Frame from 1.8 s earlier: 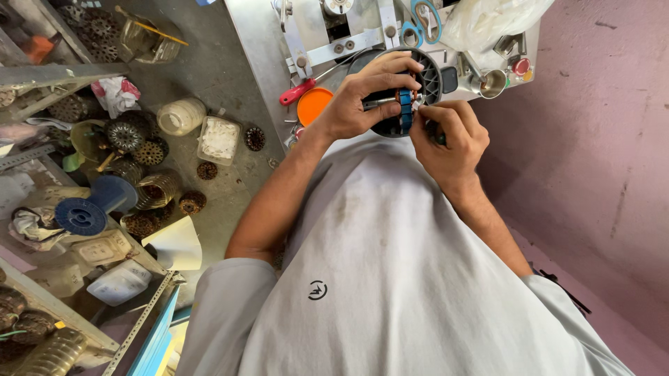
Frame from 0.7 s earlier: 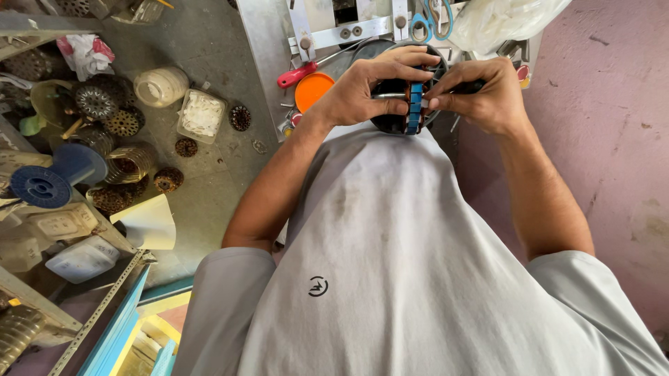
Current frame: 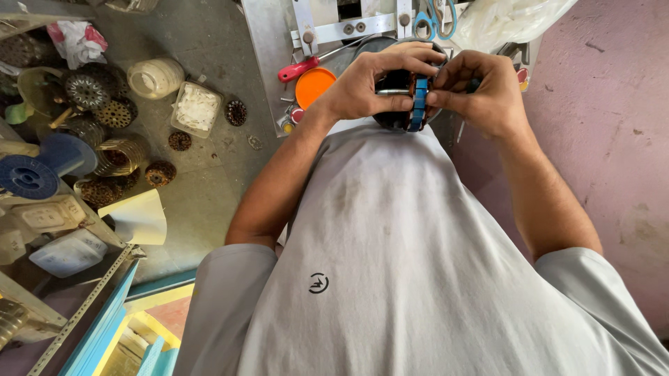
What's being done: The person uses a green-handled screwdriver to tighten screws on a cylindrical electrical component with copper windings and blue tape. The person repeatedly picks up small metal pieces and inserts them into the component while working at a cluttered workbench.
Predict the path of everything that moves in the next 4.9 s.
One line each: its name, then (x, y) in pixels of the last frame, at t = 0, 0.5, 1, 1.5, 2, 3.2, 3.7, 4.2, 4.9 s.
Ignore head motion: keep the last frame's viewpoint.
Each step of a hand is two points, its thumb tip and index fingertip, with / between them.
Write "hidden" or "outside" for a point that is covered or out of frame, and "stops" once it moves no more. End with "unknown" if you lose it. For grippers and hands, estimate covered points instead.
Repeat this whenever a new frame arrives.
stator with copper windings and blue tape: (420, 99) (427, 88) (458, 77) (467, 80) (462, 83) (491, 111) (520, 114) (572, 121) (565, 81)
green-handled screwdriver: (473, 87) (504, 76) (481, 119) (472, 100) (485, 74) hidden hidden (563, 29) (540, 97)
left hand: (414, 108)/(432, 75) (425, 125)/(436, 63) (416, 97)/(440, 57) (421, 98)/(440, 65) (423, 100)/(425, 24) (428, 73)/(428, 36) (437, 68)/(435, 46) (495, 83)/(493, 60) (486, 90)/(486, 79)
right hand: (428, 96)/(438, 82) (518, 75)/(533, 68) (459, 111)/(515, 119) (455, 99)/(498, 98) (461, 79)/(511, 57) (506, 18)/(506, 16) (509, 21)/(514, 16) (538, 20)/(545, 14) (496, 82)/(506, 76)

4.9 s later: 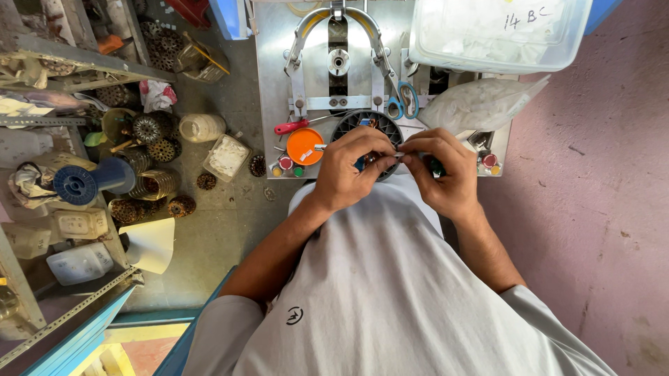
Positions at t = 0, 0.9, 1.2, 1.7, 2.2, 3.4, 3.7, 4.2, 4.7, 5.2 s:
stator with copper windings and blue tape: (364, 159) (364, 159) (364, 159) (342, 108) (343, 127) (342, 130) (336, 129) (334, 134) (335, 139) (331, 143)
green-handled screwdriver: (436, 170) (410, 179) (400, 184) (399, 172) (395, 173) (380, 171) (384, 174) (399, 161) (414, 149) (407, 149)
small white insert piece: (399, 155) (381, 152) (371, 156) (377, 143) (375, 143) (374, 149) (370, 148) (374, 152) (378, 155) hidden
left hand: (393, 159)/(389, 150) (375, 158)/(375, 144) (366, 159)/(367, 146) (363, 151)/(365, 120) (363, 146)/(377, 126) (364, 153)/(376, 132) (362, 154)/(374, 133) (364, 151)/(377, 135) (362, 161)/(376, 135) (358, 165)/(372, 139)
right hand: (405, 155)/(407, 150) (391, 154)/(393, 149) (374, 159)/(383, 150) (380, 148)/(387, 142) (378, 147)/(382, 143) (373, 156)/(376, 153) (370, 153)/(374, 152) (374, 157)/(378, 146) (383, 159)/(386, 149) (376, 158)/(380, 151)

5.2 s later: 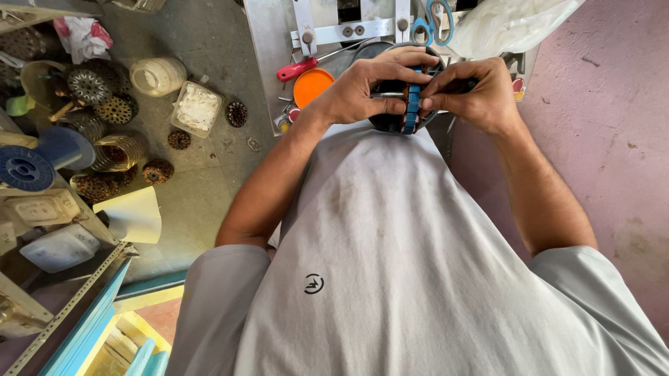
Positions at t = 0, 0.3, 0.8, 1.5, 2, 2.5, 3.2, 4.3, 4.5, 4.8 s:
stator with copper windings and blue tape: (413, 102) (413, 102) (418, 102) (417, 102) (411, 96) (413, 91) (424, 84) stops
green-handled screwdriver: (465, 88) (464, 86) (472, 86) (462, 93) (460, 92) (499, 75) (492, 91) (496, 98) (496, 100) (498, 105)
left hand: (408, 114)/(428, 81) (407, 113)/(428, 77) (412, 124)/(433, 78) (407, 99)/(432, 73) (398, 78)/(426, 59) (421, 128)/(431, 52) (428, 118)/(443, 46) (413, 96)/(442, 55) (411, 96)/(444, 57) (413, 95)/(446, 60)
right hand: (425, 102)/(430, 93) (422, 102)/(433, 88) (427, 101)/(438, 87) (424, 99)/(436, 86) (428, 93)/(440, 73) (517, 72)/(528, 63) (475, 88)/(535, 70) (480, 94)/(542, 78) (479, 96)/(540, 84) (475, 97)/(542, 96)

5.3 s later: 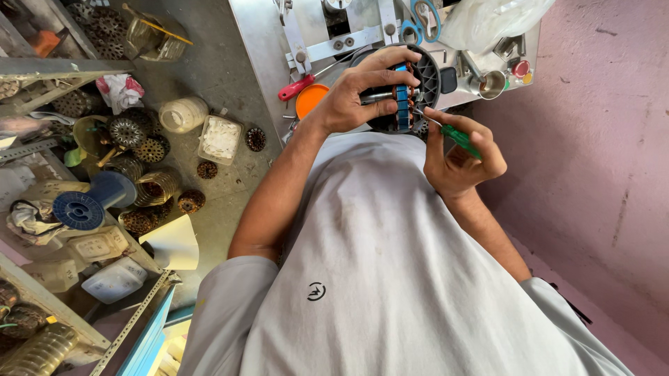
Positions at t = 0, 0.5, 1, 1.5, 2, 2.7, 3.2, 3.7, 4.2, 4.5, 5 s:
stator with copper windings and blue tape: (402, 100) (402, 104) (397, 102) (393, 107) (417, 119) (417, 116) (414, 109) (410, 109) stops
green-handled screwdriver: (450, 132) (461, 110) (453, 78) (527, 49) hidden hidden hidden hidden (481, 109) (475, 121) (477, 123)
left hand: (399, 111)/(413, 84) (398, 111)/(415, 81) (395, 109)/(404, 51) (380, 101)/(386, 51) (389, 96)/(392, 64) (383, 89)/(383, 62) (387, 84)/(389, 64) (386, 71)/(388, 54) (433, 89)/(432, 74) (430, 94)/(427, 87) (436, 97)/(433, 88)
right hand: (432, 122)/(471, 137) (443, 102)/(491, 104) (432, 88)/(473, 68) (518, 37)/(522, 21) (482, 32)/(489, 23) (479, 37)/(487, 21) (484, 31)/(483, 22) (484, 34)/(492, 25) (448, 87)/(451, 81) (445, 91)/(446, 86) (447, 93)/(454, 89)

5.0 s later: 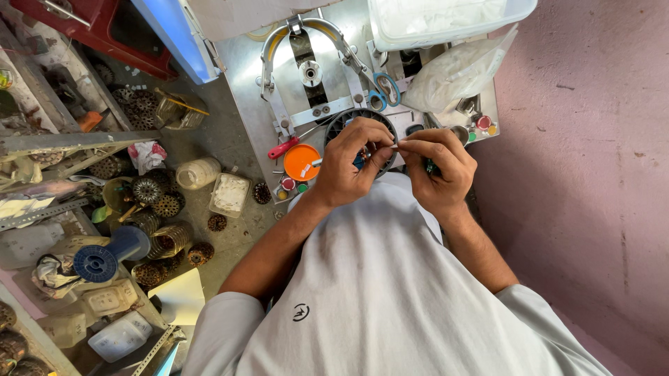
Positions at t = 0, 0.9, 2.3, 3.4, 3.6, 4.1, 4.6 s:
stator with copper windings and blue tape: (362, 157) (362, 157) (354, 148) (345, 153) stops
green-handled screwdriver: (431, 167) (414, 151) (405, 169) (410, 135) (404, 131) (402, 127) (398, 145)
small white insert piece: (395, 146) (387, 142) (376, 150) (378, 150) (377, 150) hidden hidden
left hand: (392, 148)/(387, 141) (380, 143)/(377, 133) (367, 158)/(373, 137) (368, 161)/(371, 134) (369, 165)/(371, 128) (365, 168)/(367, 126) (360, 157)/(362, 128)
right hand: (403, 145)/(405, 141) (395, 139)/(398, 134) (381, 153)/(383, 148) (383, 152)/(384, 144) (380, 149)/(383, 141) (378, 150)/(384, 136) (375, 148)/(382, 125)

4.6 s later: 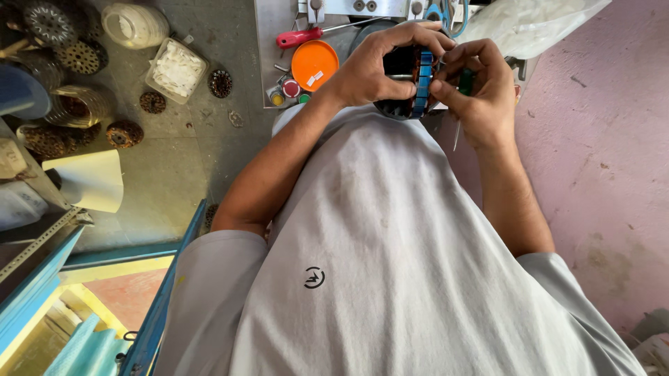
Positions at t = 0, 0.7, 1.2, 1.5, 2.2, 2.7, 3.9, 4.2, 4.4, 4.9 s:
stator with copper windings and blue tape: (423, 81) (430, 79) (436, 87) (436, 88) (448, 88) (456, 96) (485, 116) (468, 89) stops
green-handled screwdriver: (463, 92) (499, 102) (476, 122) (507, 100) (481, 87) hidden (546, 41) (551, 73) (526, 106) (493, 118)
small white insert piece: hidden hidden hidden hidden hidden hidden hidden (496, 50) (496, 72) (463, 87)
left hand: (412, 90)/(435, 54) (426, 119)/(455, 36) (427, 94)/(448, 68) (428, 91)/(448, 68) (440, 77)/(462, 57) (440, 74)/(462, 46) (485, 78)/(486, 56) (509, 87)/(523, 59) (494, 78)/(501, 62) (453, 83)/(463, 79)
right hand: (433, 85)/(455, 58) (477, 94)/(548, 98) (461, 106)/(500, 132) (483, 85)/(538, 91) (467, 78)/(493, 79) (522, 51)/(515, 43) (531, 39)/(545, 25) (525, 54)/(528, 47) (495, 76)/(512, 73) (464, 91)/(477, 86)

